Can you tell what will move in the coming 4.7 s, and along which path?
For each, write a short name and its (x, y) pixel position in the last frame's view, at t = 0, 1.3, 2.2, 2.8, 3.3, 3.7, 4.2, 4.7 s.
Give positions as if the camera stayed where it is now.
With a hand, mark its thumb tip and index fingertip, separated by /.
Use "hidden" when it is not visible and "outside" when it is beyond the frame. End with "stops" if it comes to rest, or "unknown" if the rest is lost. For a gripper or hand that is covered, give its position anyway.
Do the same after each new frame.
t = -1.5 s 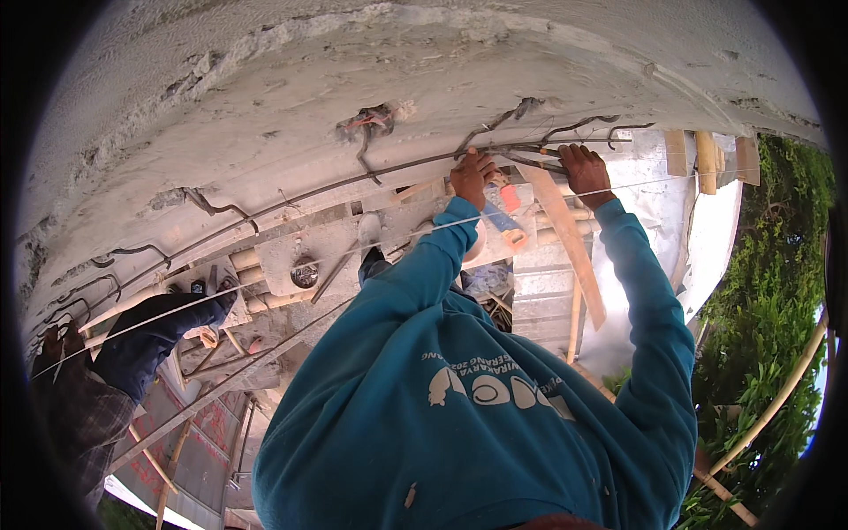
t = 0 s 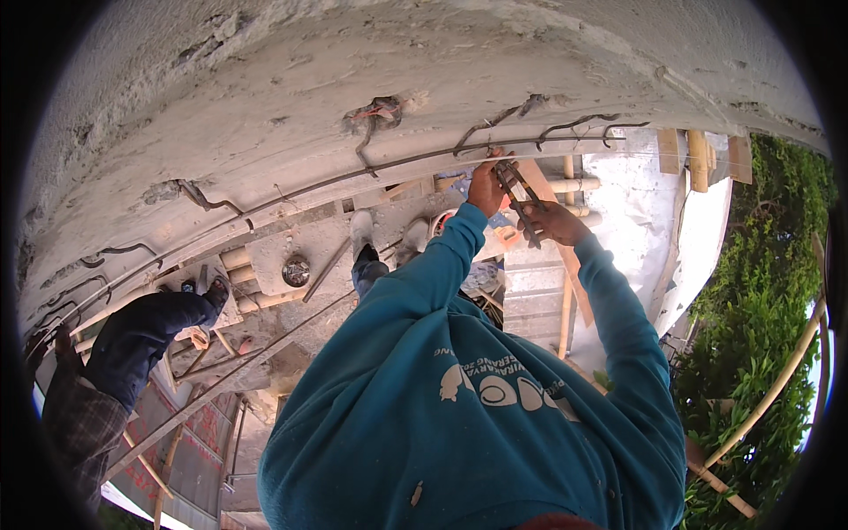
metal pincers: (518, 199) (529, 194) (507, 210) (492, 214) (495, 247) (474, 234) (480, 223) (526, 231)
left hand: (493, 150)/(504, 152) (509, 145)/(516, 166) (513, 164)/(516, 185) (492, 168)/(490, 175) (500, 216)/(499, 215) (465, 201)/(469, 203) (460, 202)/(457, 192) (498, 200)/(499, 198)
right hand: (527, 208)/(516, 210) (515, 222)/(545, 192) (503, 233)/(499, 238) (488, 230)/(479, 228) (496, 273)/(473, 264) (485, 263)/(467, 252) (500, 249)/(489, 228) (543, 256)/(529, 228)

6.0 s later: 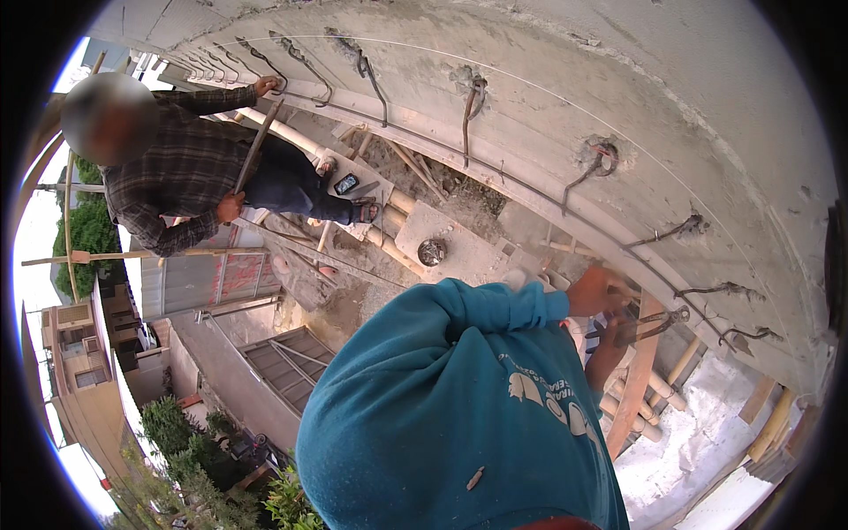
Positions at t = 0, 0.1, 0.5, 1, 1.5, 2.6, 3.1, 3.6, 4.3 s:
metal pincers: (652, 325) (652, 320) (641, 312) (644, 322) (675, 357) (714, 339) (713, 342) (699, 349) (683, 356)
short piece of tie wire: hidden hidden hidden (600, 274) (581, 265) (551, 263) (545, 264) (554, 274) (567, 272)
left hand: (622, 301)/(626, 296) (625, 301)/(627, 296) (616, 290)/(613, 285) (608, 266)/(602, 268) (586, 252)/(582, 254) (552, 241)/(548, 246) (546, 244)/(542, 248) (556, 254)/(551, 258) (569, 253)/(566, 257)
right hand: (617, 320)/(617, 315) (613, 316)/(612, 313) (603, 319)/(598, 321) (620, 335)/(613, 329) (661, 372)/(659, 375) (722, 362)/(728, 359) (725, 363)/(729, 360) (700, 372)/(702, 375) (681, 365)/(670, 376)

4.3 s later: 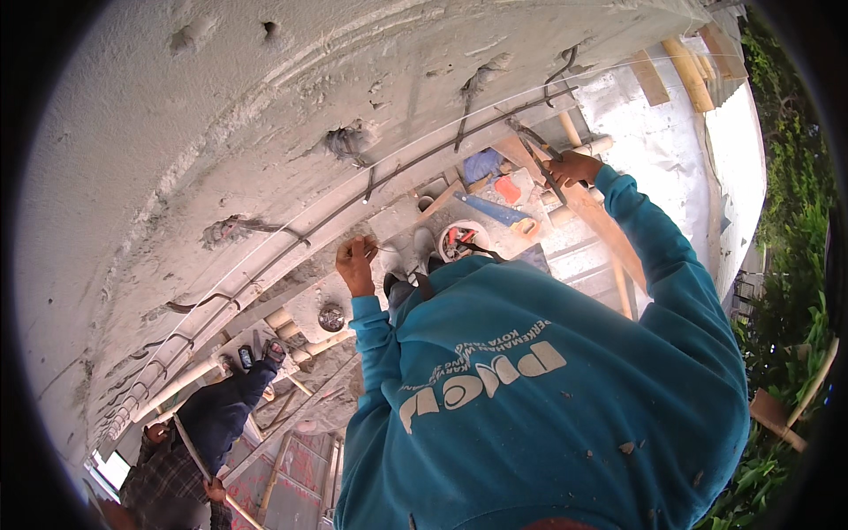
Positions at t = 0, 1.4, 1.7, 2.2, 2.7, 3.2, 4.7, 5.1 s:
metal pincers: (538, 154) (566, 128) (574, 127) (541, 156) (538, 136) (541, 133) (544, 140) (561, 182)
short piece of tie wire: (375, 246) (350, 278) (347, 279) (362, 257) (353, 269) (350, 275) (332, 277) (335, 268)
left hand: (357, 237)/(361, 240) (339, 274)/(344, 270) (335, 274)/(340, 271) (352, 250)/(357, 248) (343, 264)/(348, 260) (340, 269)/(345, 265) (326, 270)/(332, 269) (333, 257)/(338, 258)
right hand: (544, 162)/(551, 178) (519, 118)/(526, 123) (550, 132)/(548, 133) (555, 174)/(556, 169) (565, 155)/(562, 143) (558, 148)/(566, 152) (563, 159)/(555, 146) (585, 205)/(573, 195)

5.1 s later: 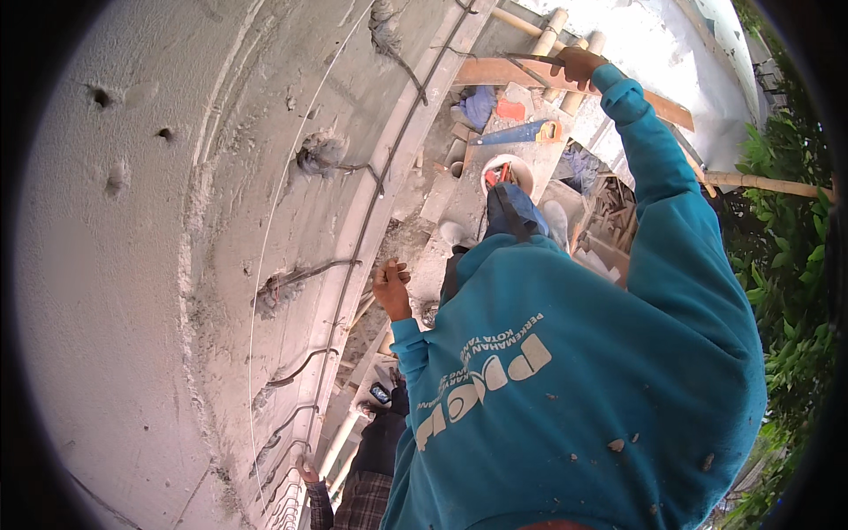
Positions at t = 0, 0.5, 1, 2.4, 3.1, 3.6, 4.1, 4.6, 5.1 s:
metal pincers: (535, 68) (563, 125) (516, 96) (516, 164) (505, 185) (508, 174) (508, 174) hidden hidden
short piece of tie wire: (399, 269) (432, 188) (483, 160) (563, 185) (529, 230) hidden hidden hidden hidden
left hand: (391, 260)/(397, 259) (433, 187)/(436, 183) (492, 160)/(491, 158) (560, 191)/(557, 186) (531, 235)/(532, 236) (526, 204)/(526, 207) (526, 174)/(523, 176) (518, 133)/(510, 136) (505, 4)/(472, 13)
right hand: (573, 74)/(557, 72) (596, 136)/(582, 137) (538, 84)/(527, 91) (524, 153)/(516, 148) (518, 173)/(503, 176) (521, 140)/(505, 145) (524, 58)/(517, 59) outside unknown

